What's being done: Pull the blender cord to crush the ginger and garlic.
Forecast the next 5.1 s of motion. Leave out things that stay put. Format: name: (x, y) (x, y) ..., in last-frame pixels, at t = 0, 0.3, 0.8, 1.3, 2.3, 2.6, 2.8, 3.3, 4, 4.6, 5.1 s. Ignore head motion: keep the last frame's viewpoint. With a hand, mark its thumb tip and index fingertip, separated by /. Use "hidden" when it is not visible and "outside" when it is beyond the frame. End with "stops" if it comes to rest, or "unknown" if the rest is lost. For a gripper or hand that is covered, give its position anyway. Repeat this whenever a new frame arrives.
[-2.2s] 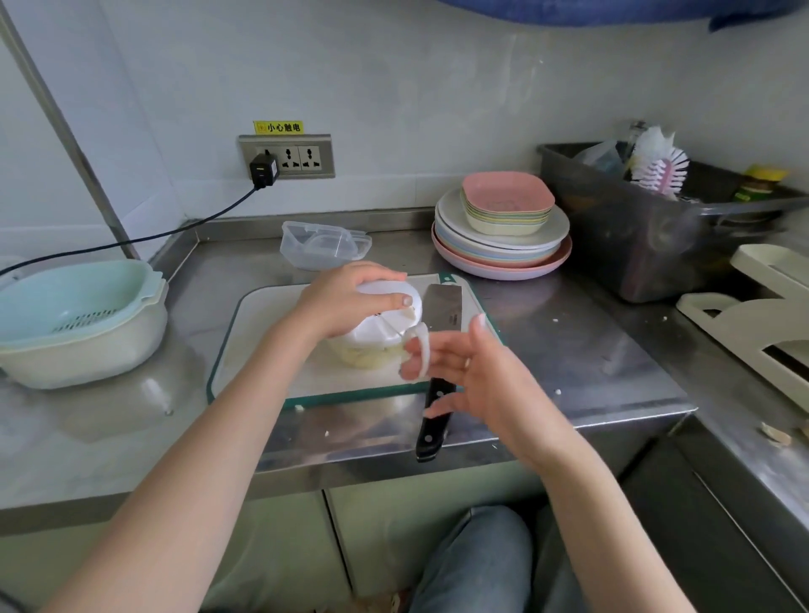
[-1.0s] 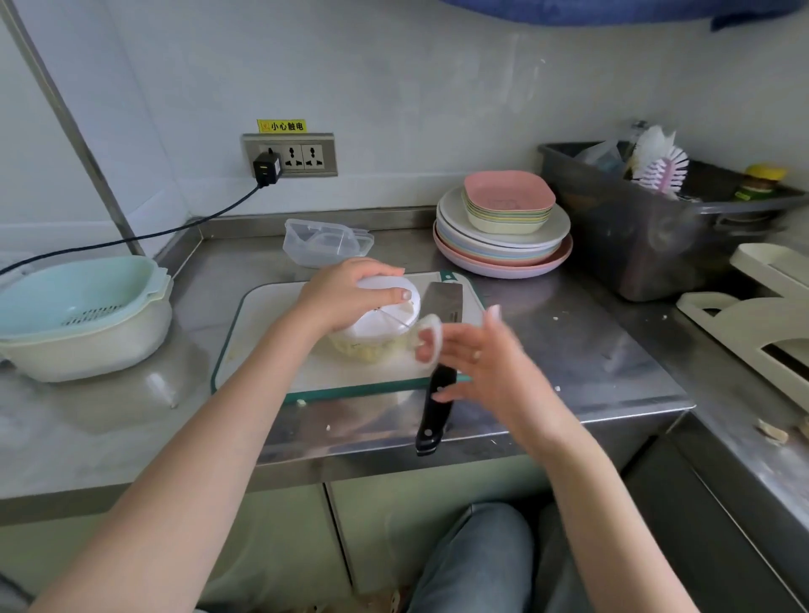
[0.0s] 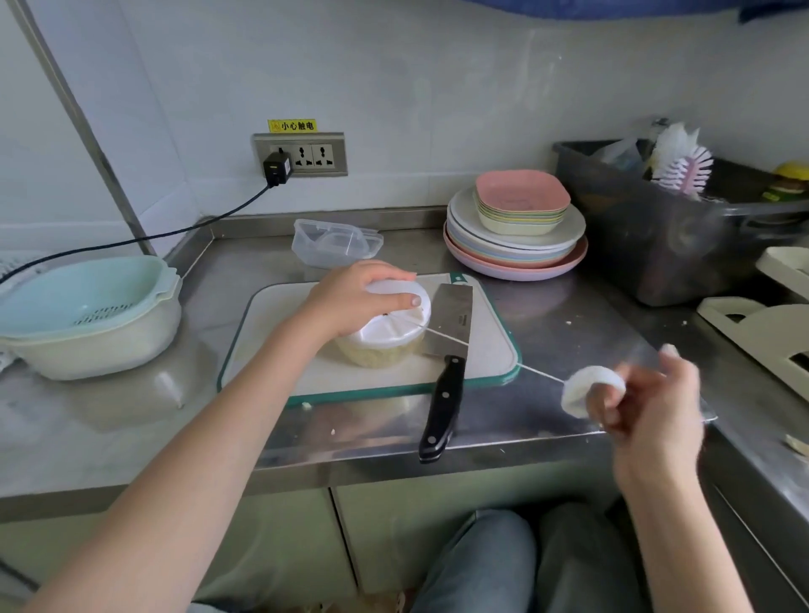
white pull-cord ring handle: (590, 389) (514, 348) (605, 349) (505, 336) (609, 350) (497, 343) (619, 355) (575, 338) (552, 354) (595, 377) (615, 368)
right hand: (647, 338)/(611, 377) (528, 324)/(511, 356) (654, 327)/(626, 341) (526, 314)/(509, 333) (648, 318)/(624, 332) (495, 333)/(490, 349) (638, 330)/(622, 349) (584, 316)/(572, 343) (553, 340)/(563, 364) (594, 364)/(605, 387) (592, 374)/(597, 393)

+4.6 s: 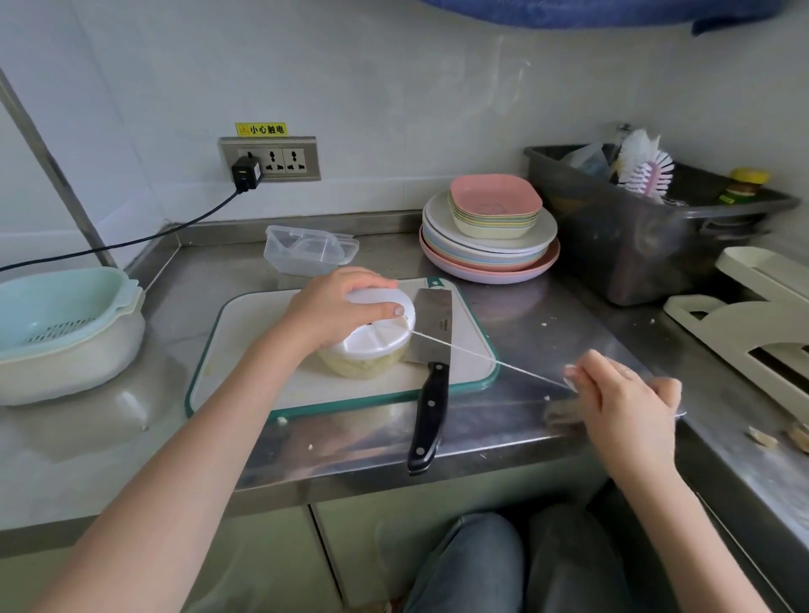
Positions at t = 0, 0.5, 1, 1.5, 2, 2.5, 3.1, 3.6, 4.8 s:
white pull-cord ring handle: (573, 379) (591, 370) (592, 364) (586, 346) (575, 348) (595, 346) (497, 348) (492, 351) (525, 352)
right hand: (571, 367)/(582, 389) (569, 377)/(574, 395) (592, 347)/(595, 370) (581, 347)/(585, 368) (569, 349)/(569, 367) (588, 339)/(588, 359) (475, 358)/(486, 387) (470, 357)/(481, 383) (508, 356)/(509, 372)

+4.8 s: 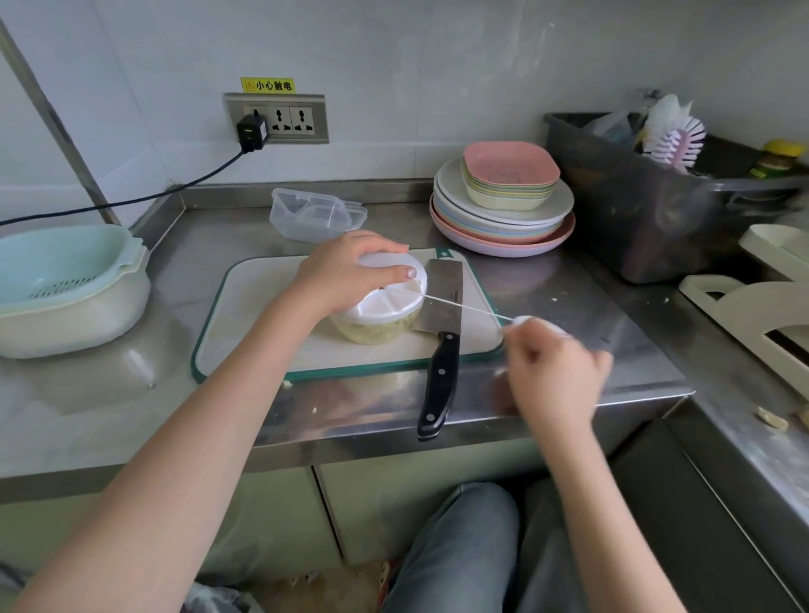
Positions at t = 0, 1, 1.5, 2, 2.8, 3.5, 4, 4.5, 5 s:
white pull-cord ring handle: (533, 325) (517, 332) (525, 334) (539, 336) (501, 334) (626, 360) (626, 360) (624, 360) (598, 348)
right hand: (516, 328)/(516, 344) (490, 341)/(504, 367) (501, 342)/(515, 366) (515, 344)/(526, 363) (481, 343)/(495, 369) (645, 335)/(651, 381) (612, 360)/(611, 377) (611, 364)/(610, 380) (578, 348)/(578, 363)

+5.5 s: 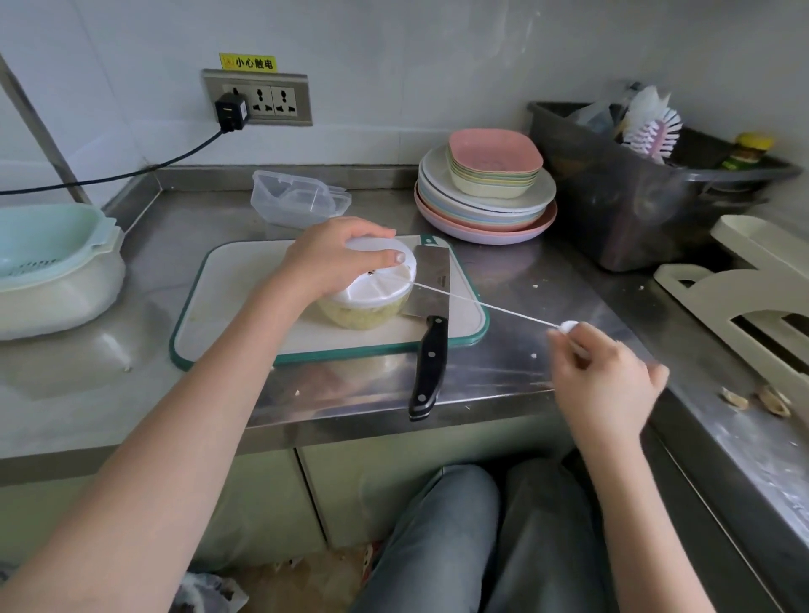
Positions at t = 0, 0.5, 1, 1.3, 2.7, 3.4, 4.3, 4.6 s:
white chopper lid: (373, 270) (373, 272) (374, 272) (373, 272) (378, 275) (383, 274) (387, 273) (361, 258)
white pull-cord ring handle: (570, 329) (558, 316) (514, 309) (618, 329) (590, 330) (468, 315) hidden hidden
left hand: (406, 254)/(400, 233) (406, 255)/(400, 235) (407, 252)/(403, 234) (405, 253)/(400, 235) (410, 252)/(403, 233) (415, 252)/(409, 234) (394, 237)/(411, 232) (332, 208)/(350, 208)
right hand: (557, 332)/(561, 351) (545, 323)/(540, 338) (493, 322)/(492, 334) (609, 333)/(607, 347) (578, 333)/(571, 343) (460, 320)/(469, 346) (423, 300)/(426, 247) (350, 303)/(357, 232)

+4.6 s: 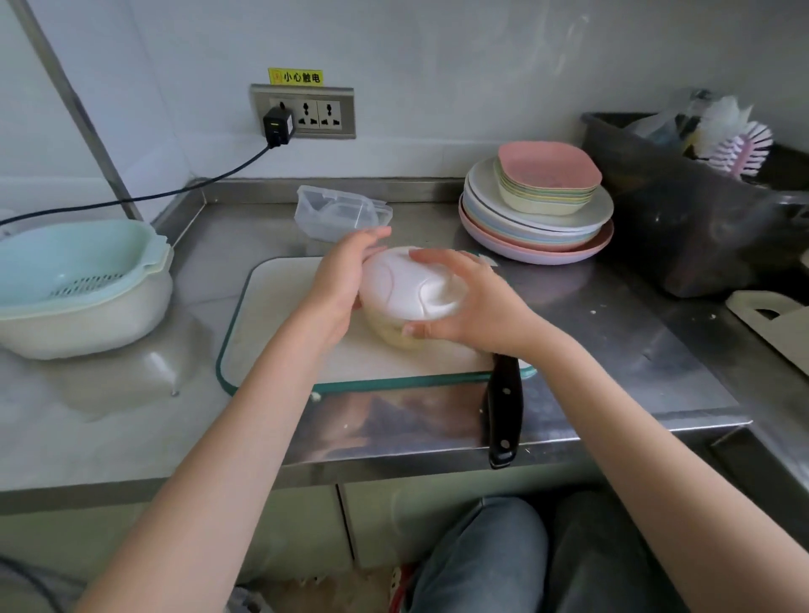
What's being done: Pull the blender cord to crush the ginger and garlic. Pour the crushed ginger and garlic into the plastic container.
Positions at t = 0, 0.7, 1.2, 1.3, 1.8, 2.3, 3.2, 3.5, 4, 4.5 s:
clear chopper bowl: (404, 324) (453, 189) (431, 197) (422, 207) (379, 272) (374, 316) (295, 313) (274, 316) (282, 317) (244, 262)
white chopper lid: (412, 283) (488, 97) (468, 116) (452, 136) (376, 214) (342, 267) (278, 258) (239, 273) (227, 285) (166, 207)
clear plastic container with hinged lid: (340, 215) (340, 215) (340, 215) (340, 215) (340, 215) (340, 215) (355, 211) (356, 252) (251, 228) (251, 228)
left hand: (384, 231)/(400, 230) (399, 181)/(400, 161) (375, 165)/(441, 198) (369, 173)/(445, 203) (330, 225)/(355, 218) (333, 298)/(320, 224) (328, 304)/(306, 232) (297, 325)/(235, 206) (273, 334)/(197, 223) (182, 219)/(264, 224)
right hand: (401, 331)/(408, 255) (489, 169)/(441, 156) (480, 196)/(456, 135) (465, 209)/(452, 149) (354, 263)/(395, 175) (339, 314)/(350, 224) (386, 257)/(397, 263) (371, 275)/(392, 250) (226, 318)/(220, 242) (189, 221)/(193, 167)

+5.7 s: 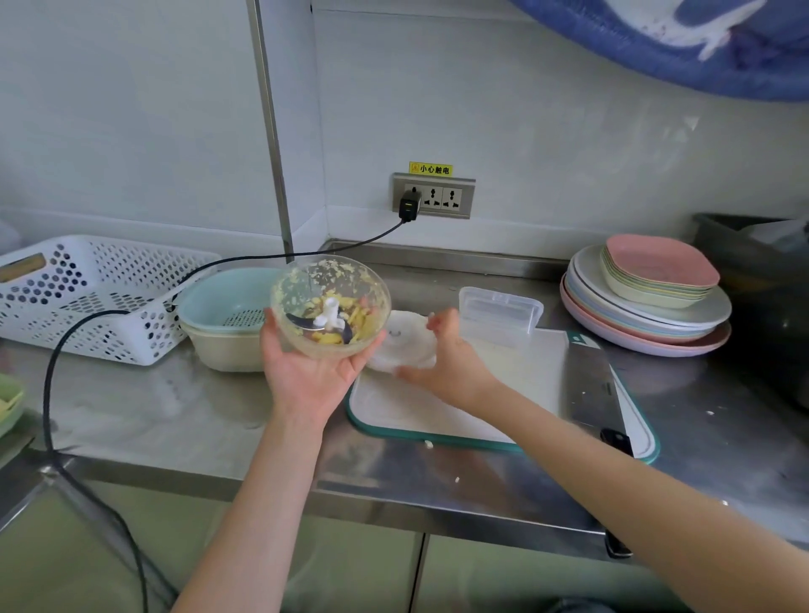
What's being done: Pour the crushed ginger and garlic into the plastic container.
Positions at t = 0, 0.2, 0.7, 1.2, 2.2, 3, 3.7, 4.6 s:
clear chopper bowl: (330, 307) (339, 309) (353, 317) (353, 317) (347, 312) (338, 313) (348, 314) (363, 317)
chopper blade with white shaft: (329, 317) (337, 321) (355, 314) (362, 313) (433, 288) (440, 358) (449, 359) (449, 359)
clear plastic container with hinged lid: (497, 325) (497, 325) (497, 325) (497, 325) (497, 325) (497, 325) (516, 314) (517, 342)
left hand: (281, 301)/(339, 289) (289, 307)/(351, 288) (307, 309)/(358, 295) (313, 303)/(361, 294) (307, 302)/(349, 289) (295, 307)/(341, 293) (297, 297)/(340, 288) (308, 297)/(375, 302)
right hand: (395, 367)/(429, 331) (388, 292)/(388, 273) (364, 303)/(358, 295) (383, 311)/(379, 303) (449, 291)/(446, 281) (445, 344)/(434, 336) (514, 325)/(524, 321) (370, 219)/(383, 246)

